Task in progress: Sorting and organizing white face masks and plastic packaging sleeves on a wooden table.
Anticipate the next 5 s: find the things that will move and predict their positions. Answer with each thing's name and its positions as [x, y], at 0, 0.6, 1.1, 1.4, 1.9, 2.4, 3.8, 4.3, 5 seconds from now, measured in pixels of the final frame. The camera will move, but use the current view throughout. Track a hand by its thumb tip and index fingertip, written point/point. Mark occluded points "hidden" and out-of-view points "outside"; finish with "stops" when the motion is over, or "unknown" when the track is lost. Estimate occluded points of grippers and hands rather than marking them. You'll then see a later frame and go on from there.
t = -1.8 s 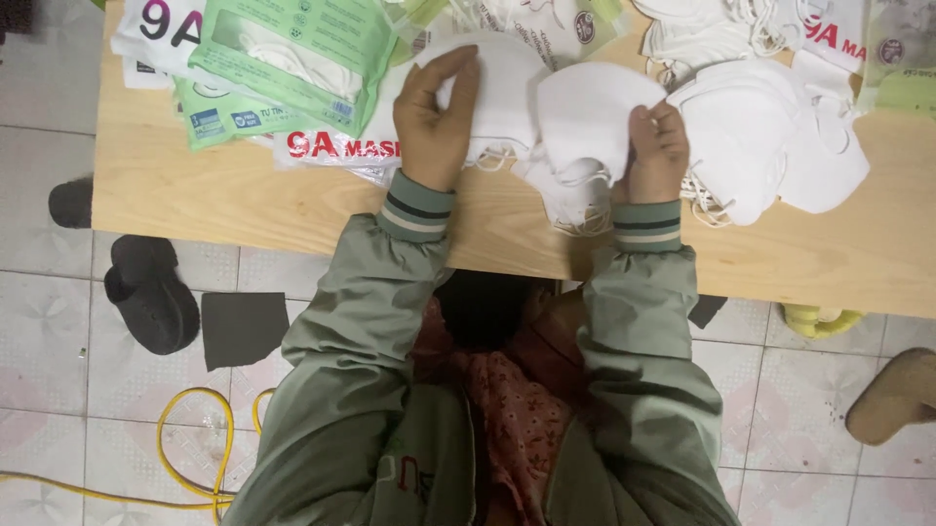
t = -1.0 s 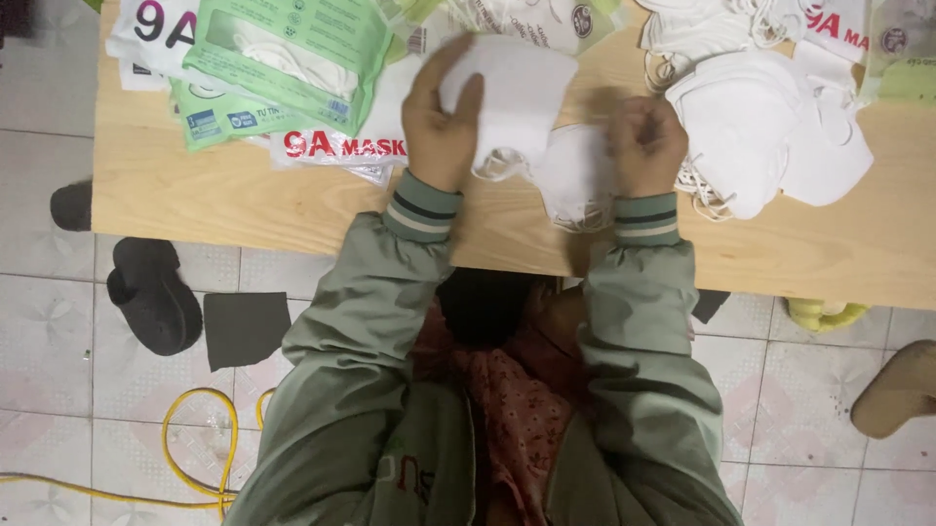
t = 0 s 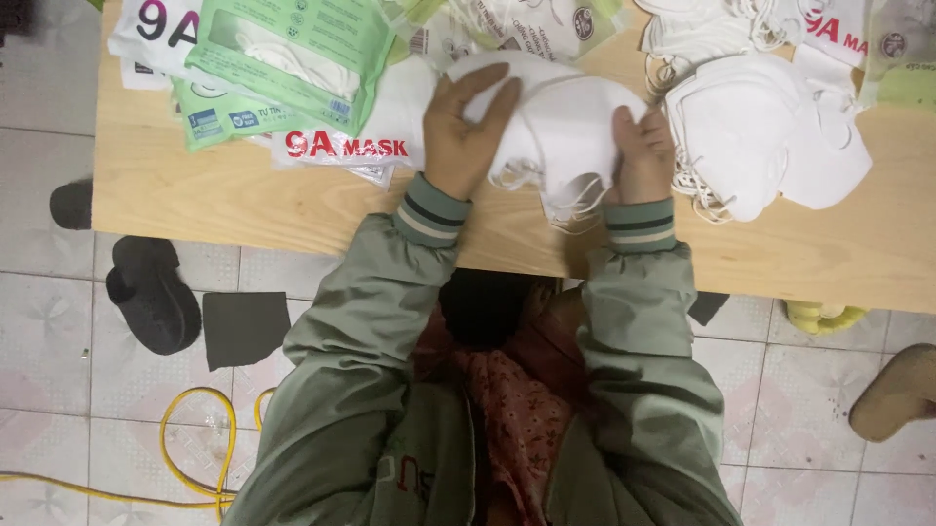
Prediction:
stack of white face masks: [505, 105] [503, 89] [494, 88] [492, 89] [499, 102] [518, 111] [517, 125] [537, 127] [545, 112]
white face mask: [567, 202] [567, 202] [578, 146] [580, 135] [588, 124] hidden hidden hidden hidden
left hand: [515, 95]/[507, 76] [470, 77]/[474, 57] [462, 76]/[464, 51] [461, 76]/[463, 50] [488, 83]/[494, 67] [487, 88]/[489, 66] [520, 107]/[507, 88] [538, 111]/[478, 24] [508, 126]/[528, 104]
right hand: [623, 116]/[623, 106] [590, 136]/[616, 115] [606, 134]/[614, 114] [614, 125]/[631, 125] [620, 115]/[635, 95] [610, 111]/[616, 105] [548, 107]/[555, 98] [570, 111]/[588, 78] [808, 62]/[825, 54]

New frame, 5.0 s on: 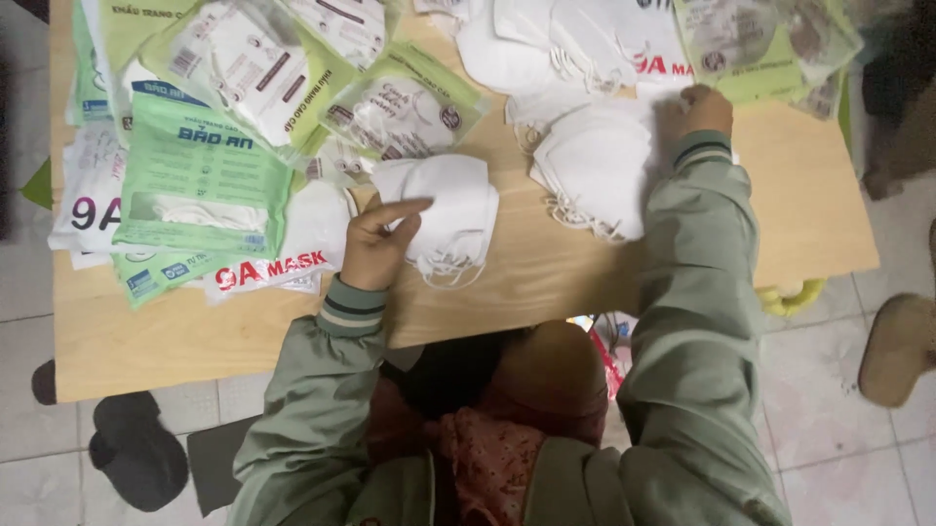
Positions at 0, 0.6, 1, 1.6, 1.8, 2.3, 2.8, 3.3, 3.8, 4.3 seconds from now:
stack of white face masks: [442, 205] [428, 203] [428, 190] [412, 174] [401, 169] [391, 166] [423, 190] [400, 180] [393, 188] [401, 198]
white face mask: [670, 124] [693, 131] [676, 91] [520, 168] [496, 176] [503, 178] [451, 184] hidden hidden hidden
white face mask: hidden hidden hidden [488, 228] [488, 228] [488, 228] [491, 226] [493, 224] [473, 206] hidden
left hand: [416, 222]/[425, 203] [404, 218]/[411, 201] [403, 213]/[409, 193] [388, 193]/[390, 175] [378, 192]/[375, 171] [371, 192]/[370, 172] [467, 224]/[431, 185] [375, 197]/[368, 179] [380, 213]/[386, 190] [399, 221]/[398, 204]
right hand: [672, 108]/[684, 99] [735, 79]/[736, 76] [746, 57]/[762, 52] [584, 151]/[582, 148] [524, 178]/[556, 164] [528, 193]/[536, 186] [460, 215]/[476, 172] [505, 224]/[525, 193] [494, 213]/[500, 203] [416, 223]/[432, 185]

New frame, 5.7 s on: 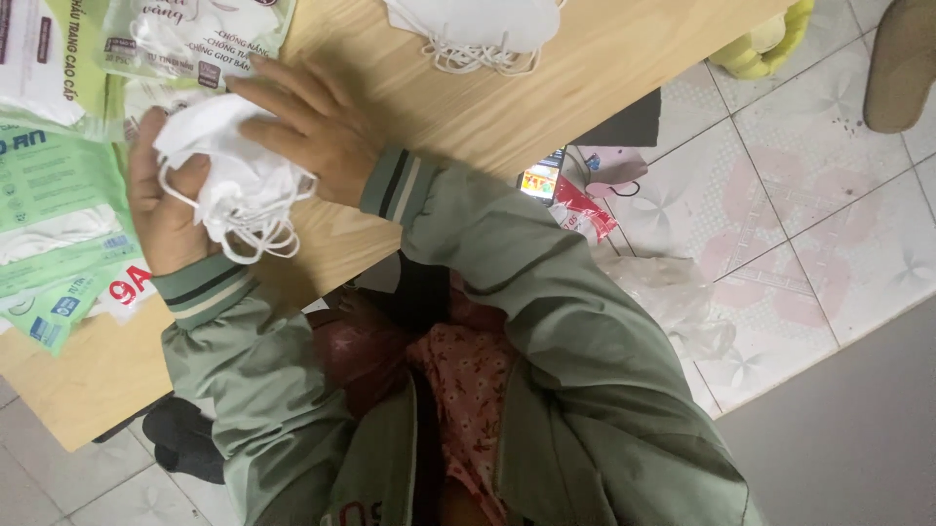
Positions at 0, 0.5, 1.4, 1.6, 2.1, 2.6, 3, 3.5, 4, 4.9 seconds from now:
stack of white face masks: [234, 164] [280, 132] [278, 140] [275, 139] [265, 144] [274, 137] [289, 142] [306, 108] [319, 135] [279, 112]
left hand: [199, 168]/[157, 116] [179, 140]/[223, 109] [195, 136]/[211, 97] [182, 142]/[214, 97] [151, 171]/[173, 98] [180, 138]/[219, 96] [216, 120]/[230, 92] [257, 112]/[252, 77] [314, 137]/[282, 98] [216, 114]/[231, 86]
right hand: [291, 144]/[239, 122] [311, 149]/[297, 97] [304, 144]/[288, 98] [297, 145]/[285, 100] [287, 155]/[276, 106] [289, 145]/[272, 87] [295, 153]/[271, 93] [307, 147]/[275, 85] [338, 144]/[306, 84] [321, 123]/[303, 27]

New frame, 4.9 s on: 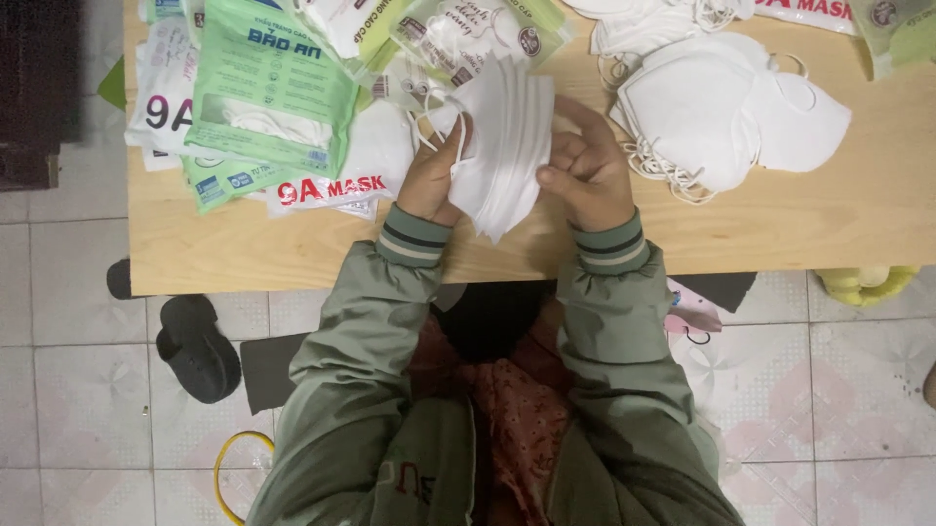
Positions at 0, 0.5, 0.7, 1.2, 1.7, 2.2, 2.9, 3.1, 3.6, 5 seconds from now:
left hand: [450, 121]/[466, 107] [461, 118]/[482, 112] [461, 118]/[481, 114] [464, 116]/[483, 116] [463, 113]/[484, 113] [465, 120]/[487, 113] [468, 116]/[487, 112] stops
right hand: [537, 168]/[563, 100] [562, 155]/[549, 136] [553, 160]/[552, 137] [558, 149]/[551, 128] [543, 152]/[559, 107] [542, 158]/[565, 98] [552, 155]/[548, 130] [539, 162]/[544, 133] [548, 145]/[555, 109] [553, 149]/[550, 114]

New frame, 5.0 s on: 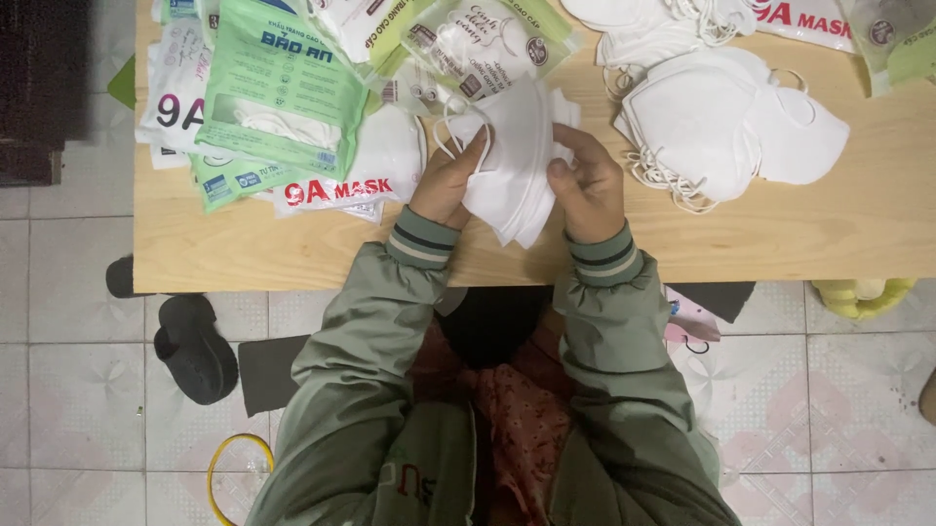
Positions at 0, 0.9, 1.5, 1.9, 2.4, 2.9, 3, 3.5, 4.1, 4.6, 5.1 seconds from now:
stack of white face masks: [515, 158] [516, 158] [516, 158] [515, 160] [518, 161] [521, 154] [528, 142] [675, 16] [449, 136] [428, 114] [358, 81]
green and clear packaging sleeve: [892, 38] [892, 38] [892, 38] [892, 38] [892, 38] [892, 38] [892, 38] [892, 38] [892, 38] outside [492, 125]
left hand: [479, 129]/[494, 127] [480, 127]/[495, 127] [481, 129]/[492, 126] [484, 128]/[493, 126] [488, 131]/[493, 125] [472, 136]/[472, 105] [465, 131]/[461, 108] [507, 172]/[511, 139] [458, 151]/[444, 130] [431, 132]/[415, 111] [367, 105]/[343, 87]
right hand: [556, 158]/[554, 125] [561, 154]/[570, 110] [561, 155]/[564, 117] [558, 159]/[563, 118] [554, 157]/[562, 117] [529, 159]/[599, 92] [569, 136]/[615, 76] [687, 40]/outside [806, 84]/[820, 65] [797, 82]/[804, 68] [463, 228]/[450, 209]

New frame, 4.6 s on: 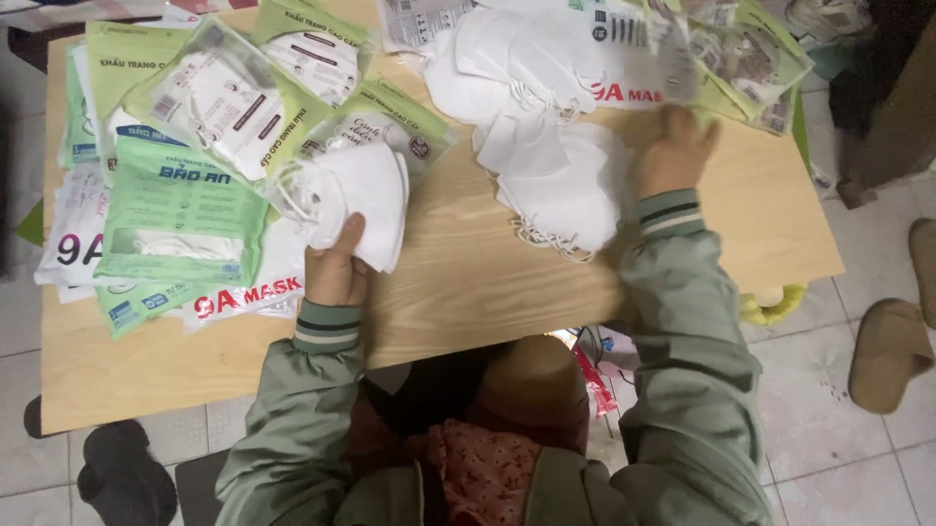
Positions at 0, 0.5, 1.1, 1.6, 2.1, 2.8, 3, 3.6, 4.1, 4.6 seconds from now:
stack of white face masks: [351, 202] [279, 182] [561, 220] [564, 231] [493, 256] [492, 250] [436, 241] [448, 332] [374, 236] [294, 221]
green and clear packaging sleeve: [695, 61] [401, 210] [387, 218] [403, 211] [385, 236] [356, 260] [384, 255] [394, 360] [302, 242] [203, 216]
green and clear filled mask pack: [380, 129] [380, 129] [380, 129] [380, 129] [380, 129] [380, 129] [380, 129] [380, 129] [380, 129] [405, 113]
left hand: [355, 217]/[339, 200] [290, 202]/[265, 189] [457, 264]/[443, 228] [438, 249]/[439, 233] [451, 247]/[450, 228] [474, 263]/[473, 246] [478, 276]/[486, 253] [451, 319]/[431, 248] [336, 246]/[330, 239] [254, 240]/[254, 226]
right hand: [658, 139]/[661, 127] [401, 298]/[386, 282] [564, 228]/[577, 217] [569, 228]/[561, 216] [492, 260]/[504, 230] [494, 249]/[499, 235] [496, 250]/[502, 234] [523, 208]/[525, 204] [494, 133]/[501, 149] [483, 106]/[490, 97]

